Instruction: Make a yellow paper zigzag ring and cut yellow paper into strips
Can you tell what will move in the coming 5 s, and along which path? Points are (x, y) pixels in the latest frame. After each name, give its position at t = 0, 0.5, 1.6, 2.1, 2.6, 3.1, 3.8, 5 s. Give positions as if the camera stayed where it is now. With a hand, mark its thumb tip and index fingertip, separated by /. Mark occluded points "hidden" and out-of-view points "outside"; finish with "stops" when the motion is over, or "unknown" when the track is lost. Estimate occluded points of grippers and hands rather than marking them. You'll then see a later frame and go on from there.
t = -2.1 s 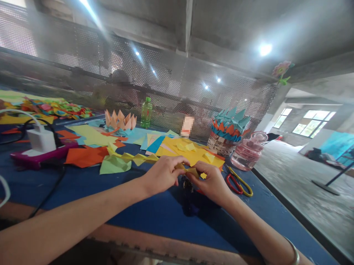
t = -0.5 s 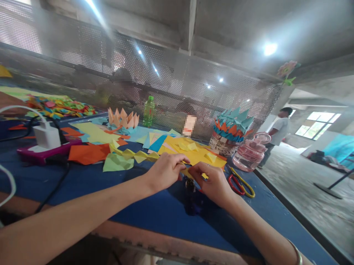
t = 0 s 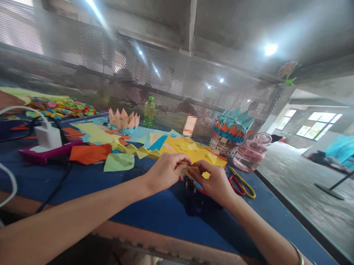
yellow paper zigzag chain: (147, 153) (147, 156) (146, 157) (146, 157) (146, 156) (146, 155) (145, 156) (137, 158)
left hand: (186, 165)/(191, 165) (188, 167)/(192, 167) (184, 168)/(187, 174) (185, 169)/(189, 173) (181, 168)/(186, 170) (188, 171)/(193, 160) (190, 171)/(190, 171) (182, 164)/(184, 165)
right hand: (191, 171)/(192, 172) (190, 172)/(191, 175) (191, 173)/(192, 177) (191, 173)/(192, 176) (190, 173)/(195, 178) (191, 172)/(195, 176) (193, 173)/(192, 172) (214, 204)/(200, 190)

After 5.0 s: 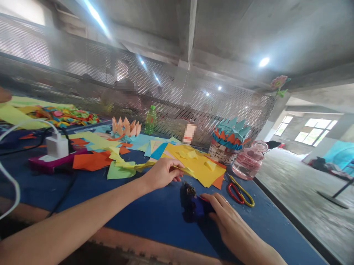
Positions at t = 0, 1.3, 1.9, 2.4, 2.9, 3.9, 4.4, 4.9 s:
yellow paper zigzag chain: (141, 166) (140, 167) (141, 165) (141, 162) (141, 162) (142, 159) stops
dark blue hot glue gun: (199, 205) (213, 180) (213, 182) (210, 183) (210, 183) (211, 183) (212, 183) (213, 181)
left hand: (183, 173)/(185, 173) (183, 170)/(179, 176) (183, 170)/(181, 174) (182, 170)/(181, 173) (182, 170)/(181, 173) (182, 167)/(181, 170) (181, 165)/(180, 168) (180, 164)/(180, 167)
right hand: (214, 213)/(201, 199) (209, 187)/(206, 181) (210, 189)/(207, 185) (208, 190)/(208, 190) (208, 191)/(206, 189) (209, 191)/(213, 195) (209, 190)/(214, 195) (210, 189)/(214, 192)

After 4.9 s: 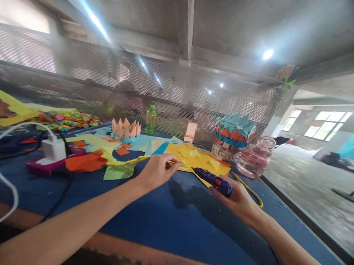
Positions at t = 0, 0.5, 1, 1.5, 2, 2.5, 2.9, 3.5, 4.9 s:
yellow paper zigzag chain: (138, 159) (135, 161) (140, 162) (142, 163) (145, 163) (143, 169) (143, 169) (142, 169) (139, 171)
dark blue hot glue gun: (215, 181) (223, 177) (227, 177) (231, 176) (235, 175) (241, 167) (243, 169) (230, 175) (215, 205)
left hand: (179, 164)/(179, 166) (180, 164)/(179, 166) (183, 170)/(181, 171) (186, 176)/(183, 175) (189, 177)/(183, 176) (190, 179)/(184, 178) (190, 179)/(185, 180) (185, 183)/(183, 178) (177, 183)/(184, 180)
right hand: (213, 189)/(217, 193) (221, 182)/(224, 183) (222, 181)/(226, 180) (224, 181)/(228, 182) (226, 179)/(228, 179) (219, 177)/(216, 179) (221, 181)/(216, 179) (215, 184)/(217, 180) (216, 163)/(214, 156)

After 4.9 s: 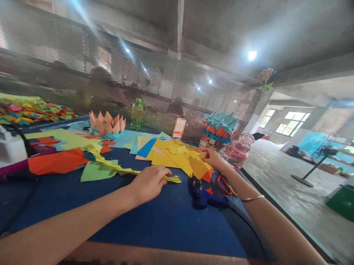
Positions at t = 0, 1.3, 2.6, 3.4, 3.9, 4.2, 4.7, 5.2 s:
yellow paper zigzag chain: (123, 171) (125, 168) (128, 166) (129, 166) (130, 166) (129, 166) (130, 162) (130, 161)
small folded yellow paper piece: (200, 155) (200, 166) (191, 175) (186, 175) stops
left hand: (165, 180)/(171, 177) (171, 174)/(172, 170) (176, 174)/(175, 178) (177, 177)/(175, 180) (177, 177)/(174, 182) (177, 176)/(173, 182) (175, 174)/(172, 182) (176, 173)/(172, 182)
right hand: (203, 159)/(201, 153) (201, 169)/(196, 165) (191, 177)/(193, 181) (190, 178)/(187, 178) (189, 180)/(185, 178) (189, 180)/(185, 180) (187, 181)/(188, 187) (187, 180)/(187, 187)

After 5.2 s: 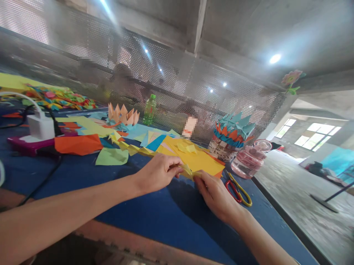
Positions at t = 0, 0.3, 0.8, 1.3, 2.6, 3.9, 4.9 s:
yellow paper zigzag chain: (141, 150) (141, 150) (143, 153) (142, 158) (142, 154) (138, 157) (134, 161)
small folded yellow paper piece: (193, 174) (192, 174) (197, 177) (196, 182) (194, 180) (190, 176) (185, 174)
left hand: (184, 168)/(180, 178) (183, 168)/(179, 177) (185, 171)/(182, 177) (189, 178)/(189, 182) (183, 176)/(184, 180) (180, 177)/(185, 170) (175, 170)/(177, 174)
right hand: (195, 178)/(195, 185) (195, 179)/(193, 186) (196, 179)/(193, 184) (193, 182)/(190, 187) (191, 183)/(192, 186) (202, 169)/(201, 171) (210, 166)/(215, 172)

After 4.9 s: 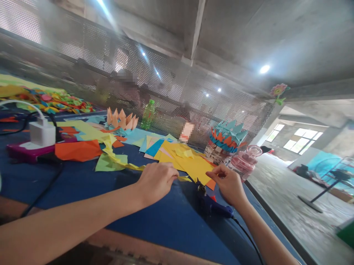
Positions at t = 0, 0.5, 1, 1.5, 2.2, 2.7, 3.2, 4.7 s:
dark blue hot glue gun: (211, 204) (211, 204) (211, 204) (211, 204) (211, 204) (211, 204) (208, 202) (218, 186)
small folded yellow paper piece: (185, 179) (187, 179) (186, 185) (183, 190) (183, 189) (185, 189) (185, 184) (184, 177)
left hand: (175, 175)/(176, 179) (172, 172)/(173, 182) (174, 181)/(178, 185) (174, 190)/(186, 183) (179, 191)/(182, 190) (177, 186)/(181, 192) (179, 182)/(180, 187) (179, 172)/(180, 173)
right hand: (207, 171)/(212, 177) (213, 187)/(217, 191) (223, 178)/(215, 173) (185, 158)/(180, 159) (183, 155)/(182, 155) (192, 160)/(188, 158) (211, 214)/(208, 197) (209, 192)/(209, 192)

